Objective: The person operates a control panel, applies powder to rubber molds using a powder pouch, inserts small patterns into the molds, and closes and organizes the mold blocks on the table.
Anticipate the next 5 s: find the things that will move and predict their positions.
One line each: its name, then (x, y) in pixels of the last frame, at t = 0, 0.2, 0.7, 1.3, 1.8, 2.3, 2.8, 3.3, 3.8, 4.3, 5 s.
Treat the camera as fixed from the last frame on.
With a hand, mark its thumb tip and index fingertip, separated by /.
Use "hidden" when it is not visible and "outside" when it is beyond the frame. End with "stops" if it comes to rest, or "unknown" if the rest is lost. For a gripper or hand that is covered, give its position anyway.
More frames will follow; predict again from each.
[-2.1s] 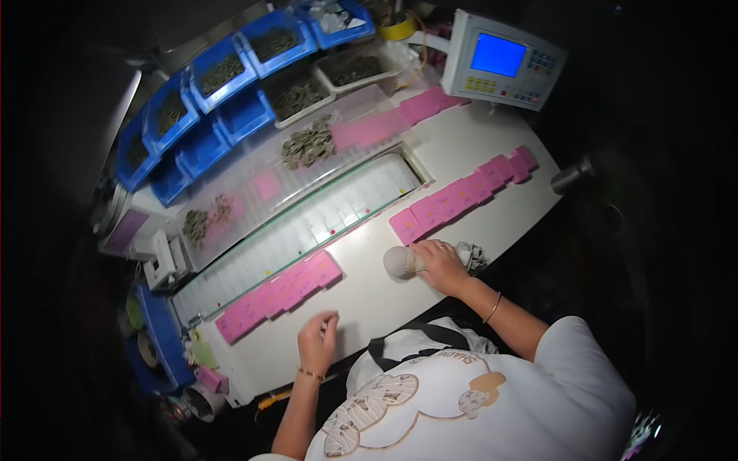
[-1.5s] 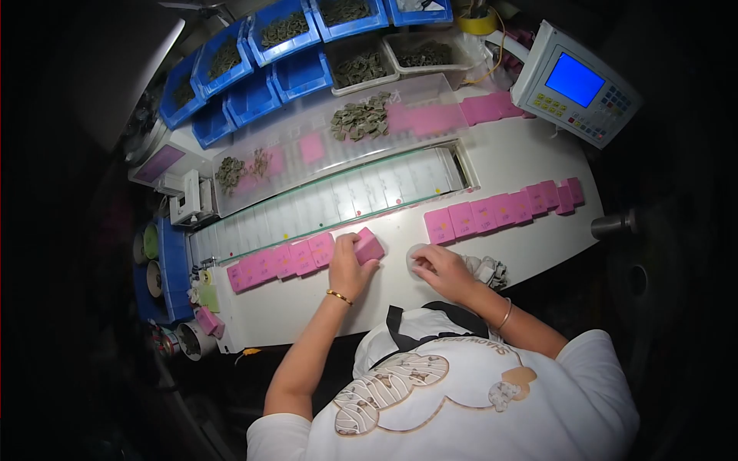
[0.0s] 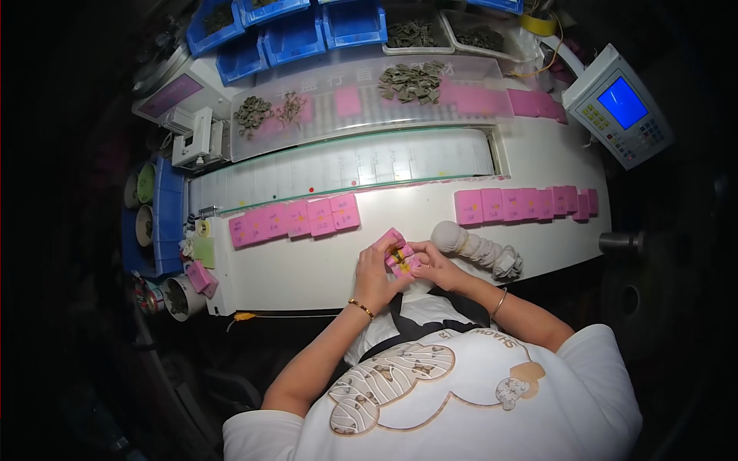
white cloth powder pouch: (476, 249) (476, 249) (476, 249) (476, 249) (458, 246) (452, 250) (507, 221) stops
dark green wax ring pattern: (401, 259) (402, 258) (405, 250) (407, 218) (407, 218) (407, 218) (407, 218) (405, 214) (411, 219) (415, 225) (448, 342)
yellow and pink mold core half: (397, 254) (397, 254) (401, 246) (403, 211) (403, 211) (403, 211) (403, 211) (394, 211) (396, 223) (403, 231) (432, 344)
yellow and pink mold core half: (407, 254) (407, 254) (409, 241) (411, 226) (411, 226) (411, 226) (411, 226) (414, 218) (424, 220) (432, 230) hidden
left hand: (407, 277)/(392, 240) (405, 276)/(393, 241) (404, 275)/(386, 233) (405, 277)/(388, 227) (404, 276)/(386, 228) (407, 278)/(391, 233) (403, 288)/(411, 281) (389, 246)/(385, 223) (401, 231)/(403, 214) (406, 236)/(401, 218) (406, 331)/(393, 327)
right hand: (412, 271)/(407, 247) (402, 272)/(405, 251) (404, 258)/(415, 237) (448, 249)/(436, 218) (422, 254)/(398, 231) (422, 266)/(392, 254) (451, 216)/(443, 190) (410, 220)/(402, 211) (427, 223)/(416, 208) (411, 232)/(407, 225) (443, 329)/(451, 331)

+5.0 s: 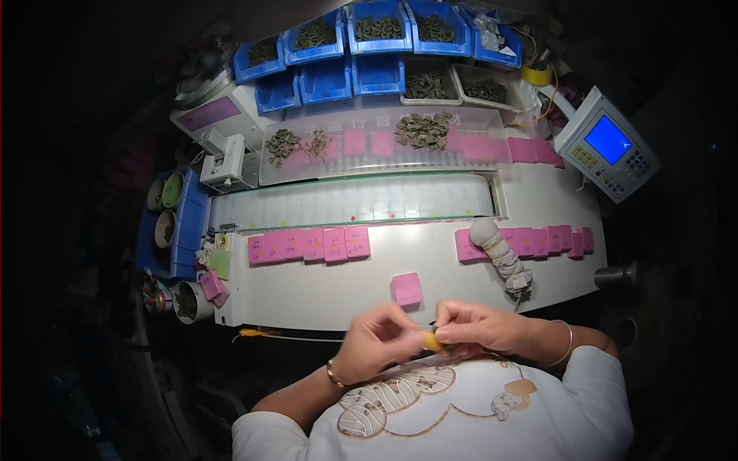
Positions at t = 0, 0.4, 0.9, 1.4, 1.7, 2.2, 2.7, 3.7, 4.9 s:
dark green wax ring pattern: (443, 342) (429, 249) (408, 256) (424, 250) (415, 256) (398, 254) (397, 257) (391, 251) (332, 205)
yellow and pink mold core half: (429, 341) (376, 275) (379, 274) (383, 273) (385, 273) hidden hidden (354, 277) hidden
yellow and pink mold core half: hidden hidden hidden (448, 252) hidden hidden hidden hidden (403, 255)
left hand: (407, 329)/(396, 325) (366, 253)/(377, 255) (401, 267)/(397, 271) (395, 262)/(387, 243) (422, 273)/(418, 242) (403, 267)/(396, 242) (392, 268)/(388, 247) (388, 274)/(376, 241) (338, 216)/(330, 205)
right hand: (439, 329)/(446, 333) (439, 236)/(426, 235) (415, 261)/(406, 257) (430, 250)/(429, 238) (425, 255)/(424, 245) (418, 250)/(408, 251) (410, 246)/(402, 258) (405, 242)/(393, 255) (397, 232)/(392, 235)

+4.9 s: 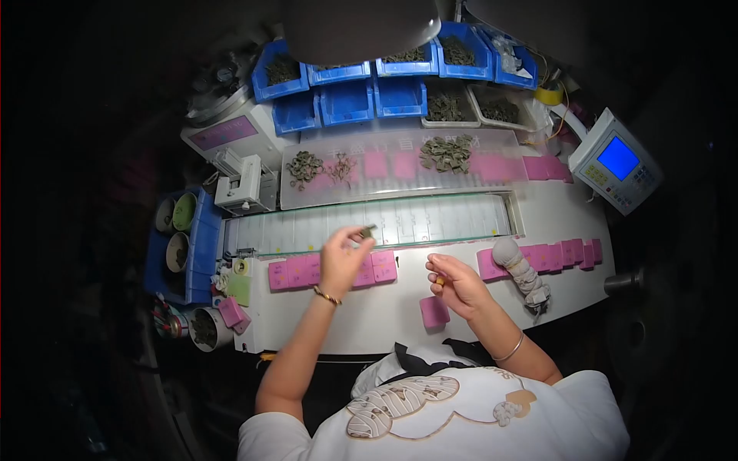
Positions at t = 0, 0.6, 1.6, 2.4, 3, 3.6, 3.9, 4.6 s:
dark green wax ring pattern: (366, 233) (332, 184) hidden hidden hidden hidden hidden hidden
yellow and pink mold core half: hidden (322, 216) (331, 272) (477, 266) (492, 270) hidden hidden (515, 256)
yellow and pink mold core half: (439, 280) (424, 277) (405, 275) (492, 265) (504, 270) (531, 238) (521, 242) (518, 248)
left hand: (372, 244)/(363, 232) (328, 187)/(337, 185) (321, 265)/(326, 253) (475, 275)/(473, 259) (502, 281)/(499, 267) (476, 293)/(478, 271) (456, 292)/(452, 271) (436, 295)/(432, 280)
right hand: (433, 258)/(427, 261) (431, 272)/(421, 268) (413, 277)/(405, 269) (498, 272)/(500, 262) (509, 275)/(504, 264) (524, 256)/(532, 237) (511, 264)/(514, 248) (510, 261)/(516, 242)

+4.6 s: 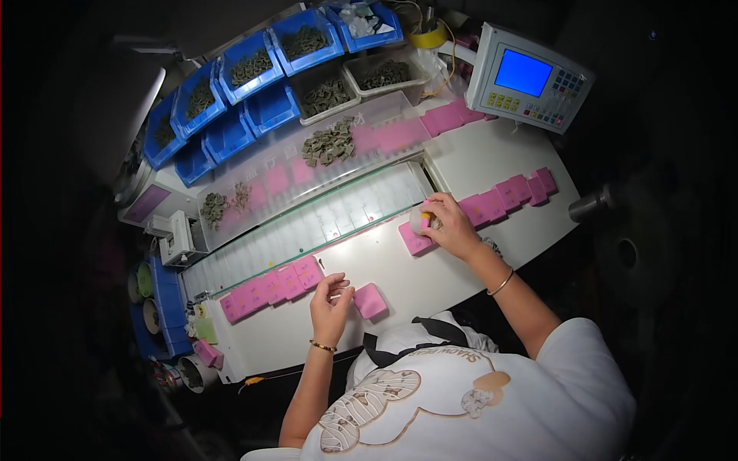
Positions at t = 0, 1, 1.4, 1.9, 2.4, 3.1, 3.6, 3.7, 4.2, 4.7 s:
pink rubber mold block: (370, 301) (374, 303) (374, 293) (364, 275) (362, 271) (369, 273) (374, 279) stops
yellow and pink mold core half: (427, 224) (406, 228) (382, 271) (365, 279) (362, 283) (370, 289) (383, 269) (382, 266) (359, 286) (363, 285)
yellow and pink mold core half: (428, 214) (407, 221) (383, 261) (365, 268) (362, 275) (370, 280) (382, 259) (379, 259) (373, 270) (367, 280)
left hand: (351, 290)/(343, 276) (381, 311)/(372, 285) (378, 302)/(364, 283) (365, 290)/(355, 275) (344, 278)/(348, 274) (368, 291)/(355, 272) (376, 299)/(356, 270) stops
right hand: (424, 230)/(423, 209) (405, 240)/(406, 214) (385, 282)/(380, 251) (364, 291)/(362, 261) (364, 293)/(359, 267) (372, 299)/(367, 271) (387, 278)/(377, 250) (389, 272)/(370, 250) (379, 285)/(358, 284) (384, 282)/(368, 278)

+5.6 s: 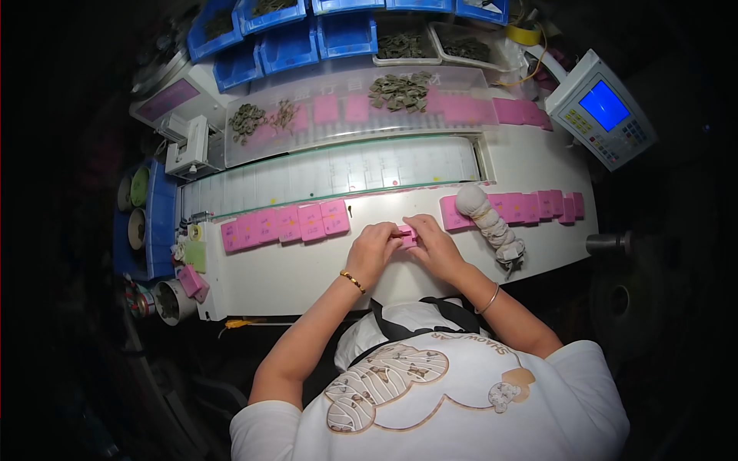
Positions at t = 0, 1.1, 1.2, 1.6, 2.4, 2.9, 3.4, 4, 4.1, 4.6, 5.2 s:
pink rubber mold block: (406, 236) (420, 236) (413, 235) (328, 166) (362, 156) (401, 166) (511, 188) stops
left hand: (399, 243)/(395, 231) (405, 232)/(387, 217) (387, 214)/(370, 203) (320, 178)/(304, 173) (302, 171)/(289, 167) (309, 184)/(286, 172) (348, 241)/(337, 206) (343, 237)/(334, 204) stops
right hand: (411, 250)/(411, 225) (411, 215)/(410, 204) (418, 208)/(416, 195) (485, 196)/(484, 187) (589, 180)/(603, 173) (593, 167)/(605, 157) stops

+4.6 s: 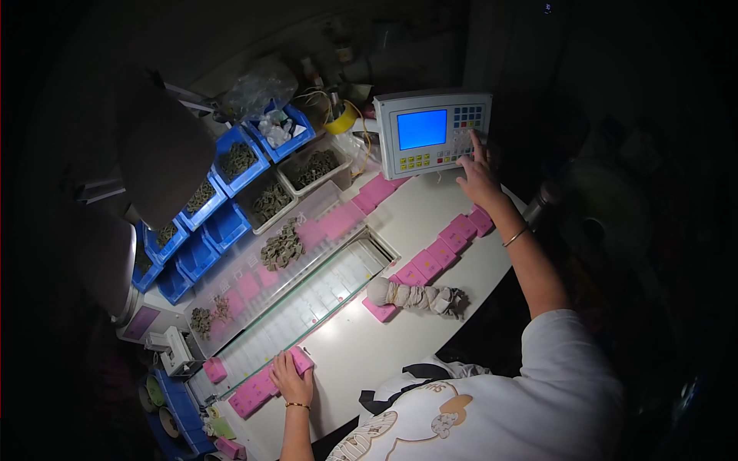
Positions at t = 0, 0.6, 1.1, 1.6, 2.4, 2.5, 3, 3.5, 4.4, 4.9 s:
white cloth powder pouch: (416, 297) (416, 297) (416, 297) (416, 297) (416, 297) (416, 297) (416, 297) (416, 297) (410, 293) (390, 330)
small pink rubber mold block: (300, 361) (300, 361) (301, 360) (319, 359) (352, 348) (350, 347) (354, 347) (351, 348) (356, 350) (363, 354)
pink mold core with green wax ring: hidden hidden hidden hidden hidden hidden (355, 352) (355, 355) (346, 322) (346, 322)
left hand: (309, 371)/(287, 353) (309, 370)/(288, 353) (307, 374)/(287, 353) (323, 367)/(309, 356) (349, 362)/(341, 350) (344, 358)/(338, 348) (354, 358)/(341, 344) (365, 366)/(341, 340) stops
right hand: (459, 181)/(460, 165) (462, 178)/(458, 164) (464, 182)/(462, 164) (420, 240)/(418, 222) (348, 344)/(359, 341) (348, 345)/(358, 342) (364, 353)/(361, 344) (364, 361)/(352, 349) (391, 300)/(365, 283) (362, 353)/(331, 348)

